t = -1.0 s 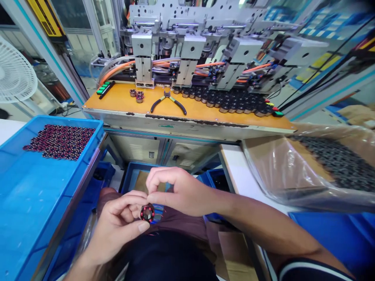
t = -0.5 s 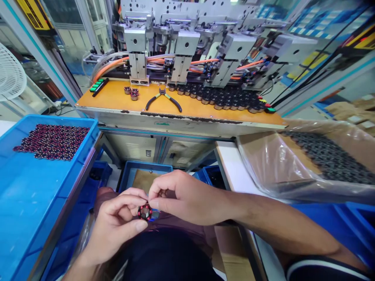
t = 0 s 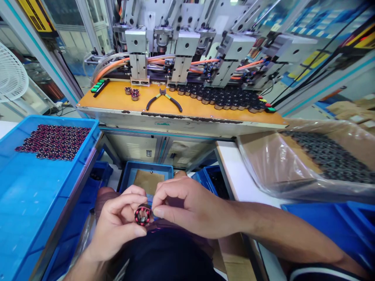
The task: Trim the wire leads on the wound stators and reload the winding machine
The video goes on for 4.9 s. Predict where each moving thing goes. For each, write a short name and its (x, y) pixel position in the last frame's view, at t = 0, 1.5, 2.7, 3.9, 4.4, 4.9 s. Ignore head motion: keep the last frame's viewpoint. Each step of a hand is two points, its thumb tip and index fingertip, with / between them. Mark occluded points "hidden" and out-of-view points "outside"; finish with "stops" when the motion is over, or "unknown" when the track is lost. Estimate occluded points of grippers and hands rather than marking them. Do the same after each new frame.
red-wire wound stator: (143, 216) (144, 208) (145, 207) (145, 217) (139, 206) (143, 192)
left hand: (147, 233)/(145, 202) (148, 223)/(148, 198) (147, 222)/(148, 203) (137, 212)/(150, 211) (122, 203)/(141, 198) (142, 205)/(137, 200)
right hand: (151, 210)/(154, 218) (153, 209)/(150, 210) (156, 207)/(154, 214) (153, 211)/(152, 214) (149, 199)/(149, 208) (151, 190)/(154, 200)

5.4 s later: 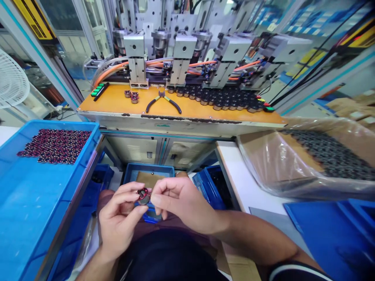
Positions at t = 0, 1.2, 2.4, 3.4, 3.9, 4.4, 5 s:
red-wire wound stator: (144, 196) (151, 198) (146, 203) (116, 189) (125, 189) (129, 192) (130, 193)
black and green cutting pliers: (162, 100) (162, 100) (162, 100) (169, 111) (169, 212) (160, 220) (160, 218)
left hand: (145, 206)/(137, 198) (155, 206)/(153, 191) (144, 211)/(149, 204) (115, 196)/(115, 192) (124, 198)/(123, 193) (128, 202)/(129, 196) (128, 203)/(129, 197)
right hand: (147, 201)/(154, 204) (161, 205)/(153, 200) (156, 203)/(162, 207) (173, 123)/(168, 108) (173, 236)/(158, 203) (173, 255)/(144, 221) (171, 252)/(152, 237)

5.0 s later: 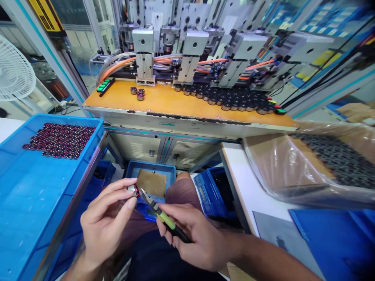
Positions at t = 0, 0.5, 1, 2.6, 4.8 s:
red-wire wound stator: (134, 190) (134, 195) (137, 197) (19, 200) hidden
black and green cutting pliers: (163, 217) (171, 214) (165, 220) (159, 98) (169, 91)
left hand: (132, 200)/(133, 195) (132, 203)/(125, 200) (131, 209)/(120, 204) (28, 200)/(22, 197) unknown
right hand: (174, 252)/(156, 236) (182, 243)/(164, 200) (181, 254)/(151, 220) (156, 102)/(160, 101) (158, 99)/(156, 84)

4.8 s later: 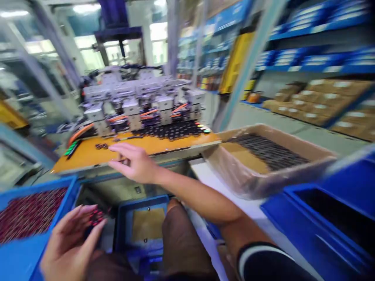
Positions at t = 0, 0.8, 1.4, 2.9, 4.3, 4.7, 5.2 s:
red-wire wound stator: hidden (104, 252) (105, 259) (117, 280) outside outside outside
right hand: (105, 166)/(105, 154) (105, 274)/(119, 247) (106, 258)/(120, 253) (106, 270)/(113, 269) outside/(125, 280) outside outside

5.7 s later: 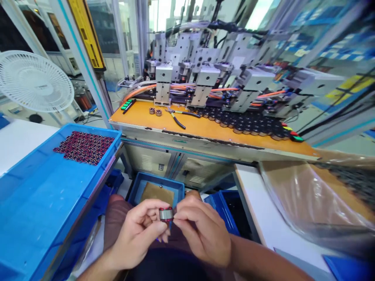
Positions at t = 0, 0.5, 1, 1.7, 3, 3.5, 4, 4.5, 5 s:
red-wire wound stator: (166, 215) (164, 227) (163, 214) (160, 213) (166, 206) (164, 204) (170, 198) (168, 202) (169, 206)
left hand: (164, 225)/(168, 209) (149, 238)/(155, 215) (158, 242)/(152, 224) (151, 231)/(145, 217) (163, 216)/(156, 213) (160, 213)/(156, 204) (149, 191)/(151, 186) (169, 210)/(170, 193) (166, 213)/(167, 202)
right hand: (179, 216)/(175, 222) (178, 222)/(172, 227) (178, 211)/(175, 215) (178, 210)/(175, 214) (182, 202)/(183, 211) (168, 218)/(176, 221) (168, 207)/(169, 196) (177, 213)/(171, 204) (178, 209)/(179, 215)

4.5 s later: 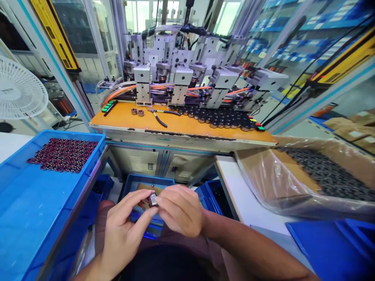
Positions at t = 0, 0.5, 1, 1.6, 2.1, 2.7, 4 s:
black and green cutting pliers: (161, 116) (161, 116) (161, 116) (160, 112) (170, 128) (169, 222) (170, 225)
red-wire wound stator: (152, 201) (152, 205) (153, 206) (138, 201) (129, 197) (137, 194) (139, 200)
left hand: (153, 209)/(153, 192) (151, 212)/(151, 201) (151, 214)/(157, 205) (136, 212)/(139, 205) (128, 207)/(129, 201) (135, 204)/(137, 197) (136, 213)/(124, 206)
right hand: (161, 210)/(154, 203) (160, 206)/(161, 212) (170, 214)/(161, 205) (153, 123)/(157, 114) (169, 138)/(169, 127) (178, 251)/(161, 208) (181, 252)/(161, 210)

